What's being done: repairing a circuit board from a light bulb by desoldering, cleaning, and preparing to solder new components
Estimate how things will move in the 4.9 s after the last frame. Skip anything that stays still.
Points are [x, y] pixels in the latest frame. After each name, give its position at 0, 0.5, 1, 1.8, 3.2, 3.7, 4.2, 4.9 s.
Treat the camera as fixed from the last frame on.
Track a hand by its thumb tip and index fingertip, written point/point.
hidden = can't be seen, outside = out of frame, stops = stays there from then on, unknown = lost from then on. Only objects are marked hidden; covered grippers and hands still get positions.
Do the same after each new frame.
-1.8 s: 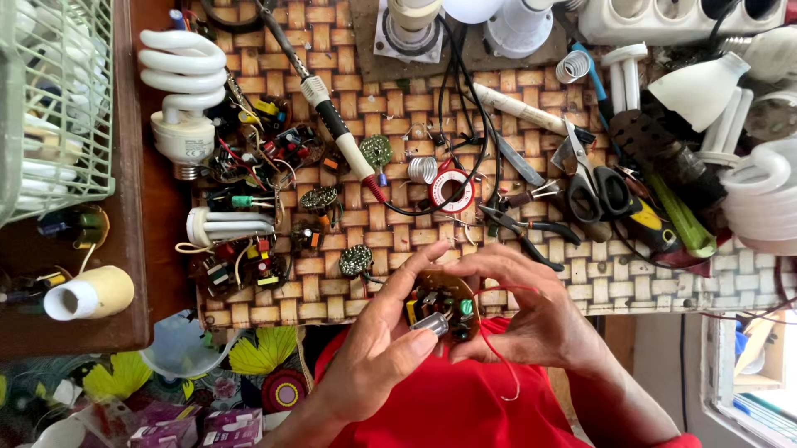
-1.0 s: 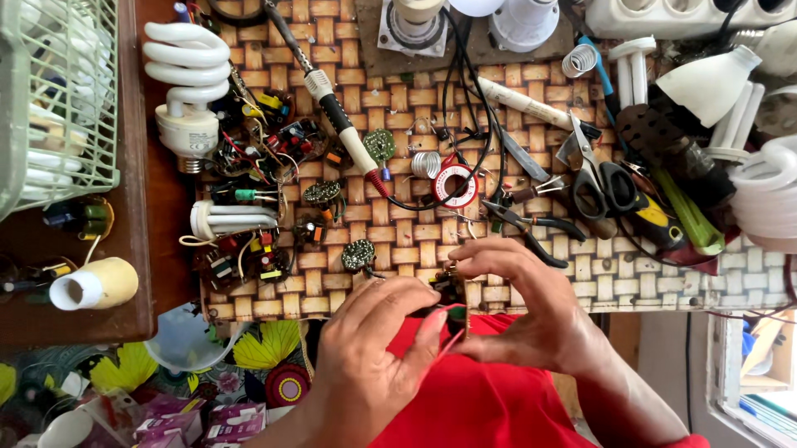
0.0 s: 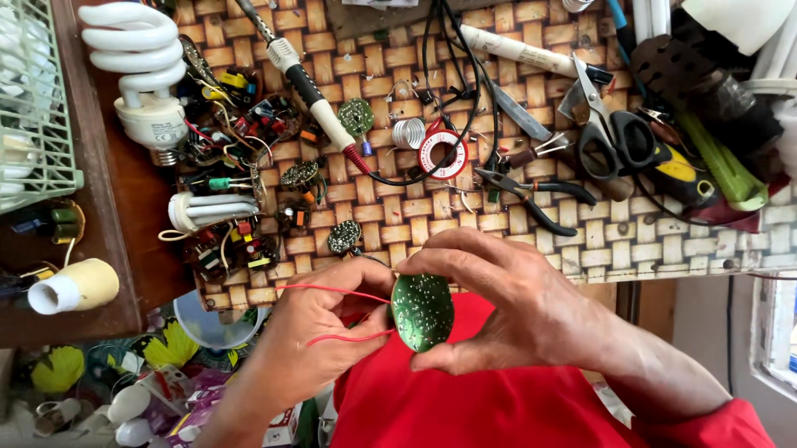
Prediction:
round green circuit board with red wires: [422, 311] [419, 307] [369, 300] [379, 289] [331, 251] [335, 238] [346, 238] [313, 238]
red spool of solder wire: [442, 154] [442, 154] [442, 154] [442, 154] [442, 154] [442, 154] [442, 155] [580, 90]
left hand: [401, 312]/[404, 305] [399, 317]/[397, 260] [353, 315]/[357, 258] [367, 345]/[331, 286] [329, 287]/[304, 219] [331, 275]/[305, 210] [350, 269]/[320, 208] [321, 270]/[282, 210]
right hand: [417, 374]/[405, 265] [419, 364]/[399, 265] [371, 356]/[344, 253] [405, 328]/[385, 253] [400, 175]/[392, 121] [438, 138]/[423, 106] [460, 150]/[468, 126] [605, 60]/[596, 40]

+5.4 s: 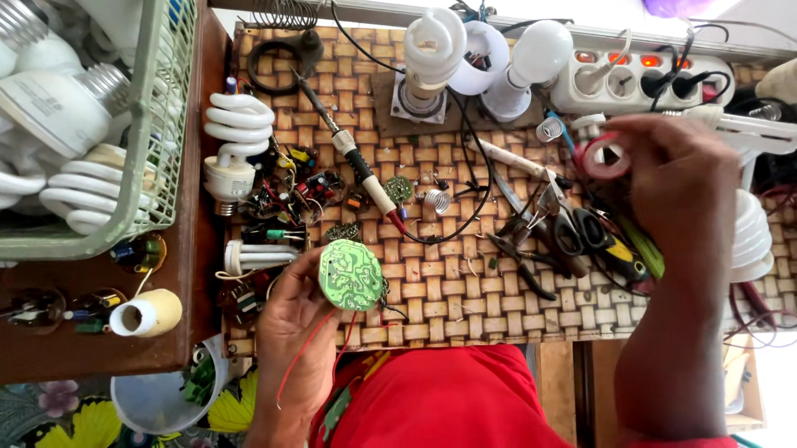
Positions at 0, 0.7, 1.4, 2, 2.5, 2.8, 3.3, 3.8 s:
round green circuit board with red wires: [350, 275] [360, 305] [362, 303] [406, 283] [414, 277] [421, 283] [419, 294] [394, 293]
red spool of solder wire: [605, 157] [561, 160] stops
soldering iron with white and black handle: [344, 143] [342, 143] [449, 236] [457, 250] [453, 247] [453, 253] [454, 254] [470, 258]
left hand: [353, 299]/[326, 252] [350, 335]/[335, 268] [356, 332]/[340, 268] [392, 325]/[373, 273] [401, 328]/[389, 288] [412, 323]/[397, 295] [402, 321]/[388, 290] [392, 320]/[373, 260]
right hand: [628, 136]/[612, 125] [334, 162]/[355, 138] [412, 272]/[401, 259] [423, 280]/[410, 268] [427, 273]/[412, 266] [433, 281]/[405, 264] [426, 284]/[413, 274] [424, 286]/[423, 276]

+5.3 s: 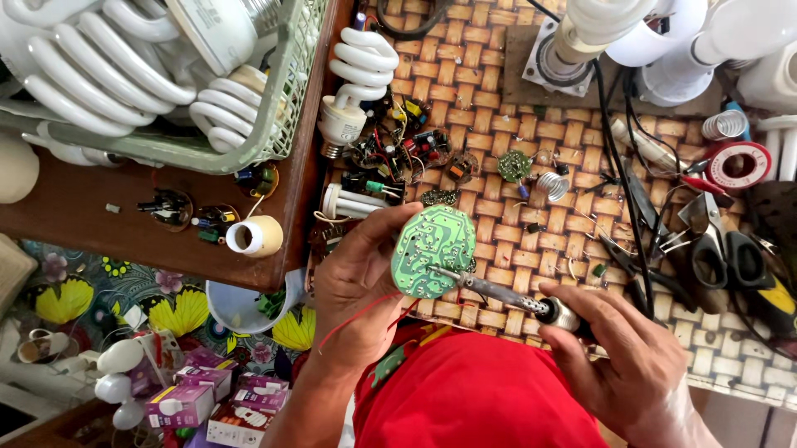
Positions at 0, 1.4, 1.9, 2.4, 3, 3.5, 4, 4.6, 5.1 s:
round green circuit board with red wires: [433, 251] [428, 266] [434, 265] [437, 275] [437, 273] [437, 274] [440, 273] [441, 265] [447, 260]
soldering iron with white and black handle: [557, 314] [558, 327] [560, 328] [569, 335] [567, 333] [565, 333] [565, 332] [561, 325] [560, 319]
left hand: [416, 270]/[412, 209] [410, 286]/[398, 231] [418, 289]/[402, 224] [416, 294]/[407, 237] [418, 293]/[411, 234] [421, 296]/[410, 238] [425, 295]/[406, 241] [427, 287]/[409, 244] [429, 282]/[417, 238]
right hand: [548, 328]/[553, 289] [541, 342]/[554, 298] [545, 336]/[559, 296] [549, 342]/[570, 305] [546, 344]/[568, 303] [546, 346]/[565, 302] [546, 345]/[563, 301] [543, 341]/[560, 299] [546, 330]/[562, 296]

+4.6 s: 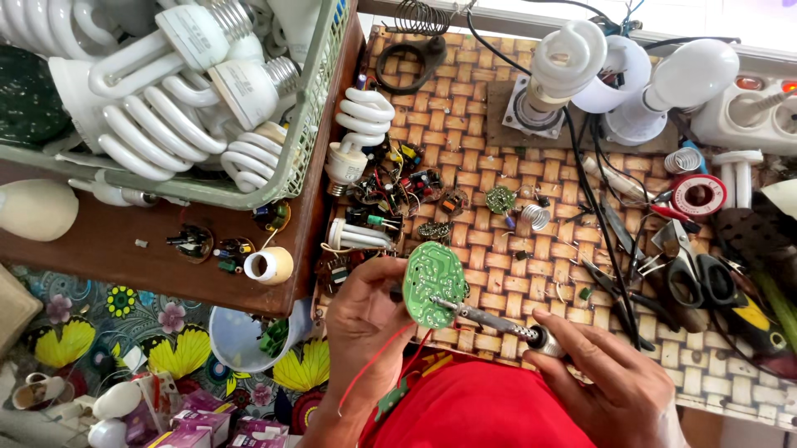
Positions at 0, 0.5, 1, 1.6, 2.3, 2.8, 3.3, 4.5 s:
round green circuit board with red wires: [433, 285] [439, 281] [441, 283] [443, 288] [509, 316] [516, 313] [485, 297] [448, 296]
soldering iron with white and black handle: [545, 340] [546, 336] [548, 339] [555, 342] [551, 307] [558, 308] [556, 312] [573, 345]
left hand: [421, 305]/[404, 268] [423, 300]/[412, 262] [436, 306]/[416, 262] [436, 313]/[412, 268] [498, 336]/[480, 300] [510, 344]/[495, 323] [480, 328]/[462, 281] [439, 319]/[420, 284]
right hand: [531, 356]/[543, 315] [535, 347]/[546, 313] [537, 351]/[548, 315] [540, 351]/[550, 317] [509, 381]/[517, 267] [535, 366]/[512, 265] [557, 333]/[538, 264] [557, 359]/[570, 317]

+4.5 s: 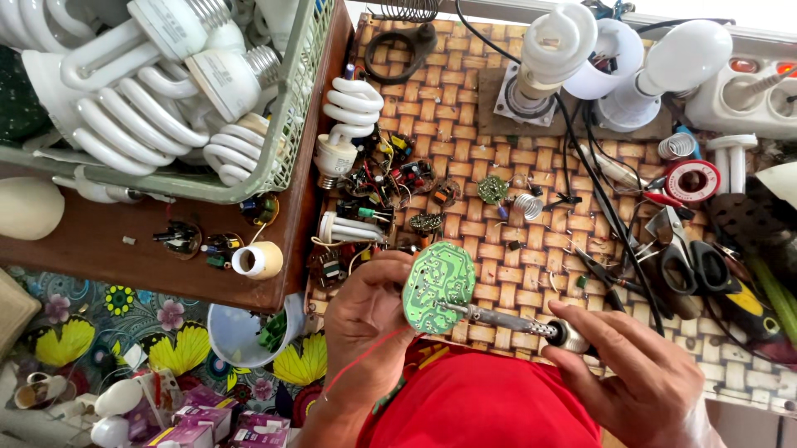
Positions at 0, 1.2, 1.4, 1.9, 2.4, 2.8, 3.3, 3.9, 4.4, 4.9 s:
round green circuit board with red wires: [438, 287] [435, 295] [432, 295] [423, 287] [424, 284] [427, 283] [428, 279] [430, 277] [430, 272] [427, 269]
soldering iron with white and black handle: [565, 335] [565, 342] [565, 345] [553, 346] [550, 342] [551, 341] [552, 342] [551, 339] [547, 334] [542, 333]
left hand: [429, 311]/[409, 276] [424, 314]/[407, 289] [417, 312]/[404, 290] [410, 306]/[396, 283] [420, 304]/[394, 282] [423, 308]/[395, 291] [428, 305]/[402, 276] [429, 303]/[408, 284] [431, 293]/[414, 281] [420, 291]/[407, 262]
right hand: [549, 349]/[563, 306] [550, 356]/[564, 311] [544, 356]/[564, 314] [536, 355]/[554, 316] [534, 354]/[550, 312] [534, 353]/[549, 311] [535, 353]/[552, 312] [535, 349]/[554, 310] [531, 345]/[548, 306] [525, 347]/[542, 305]

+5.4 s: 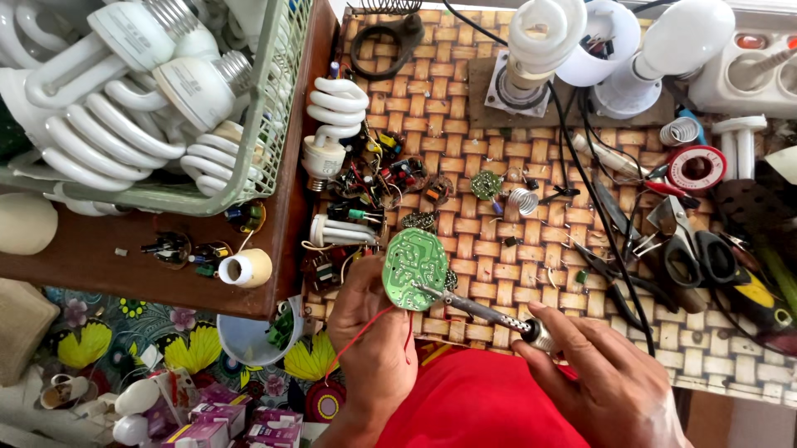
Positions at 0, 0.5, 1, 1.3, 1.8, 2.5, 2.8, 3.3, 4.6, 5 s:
round green circuit board with red wires: [415, 269] [413, 265] [409, 272] [415, 273] [418, 274] [427, 286] [429, 287] [430, 286] [428, 290] [424, 291]
soldering iron with white and black handle: [538, 333] [592, 307] [571, 301] [541, 333] [537, 332] [541, 339] [543, 338] [544, 338] [550, 342] [553, 344]
left hand: [411, 294]/[392, 266] [403, 292]/[383, 247] [399, 291]/[388, 252] [404, 297]/[391, 253] [414, 299]/[396, 255] [410, 313]/[407, 261] [417, 304]/[412, 258] [416, 307]/[414, 258] [409, 320]/[411, 266] [417, 314]/[404, 271]
right hand: [522, 346]/[535, 306] [576, 323]/[596, 282] [558, 310]/[575, 279] [532, 341]/[545, 307] [525, 341]/[538, 309] [533, 346]/[540, 316] [533, 345]/[541, 313] [536, 347]/[541, 312] [539, 352]/[551, 320] [548, 355]/[554, 320]

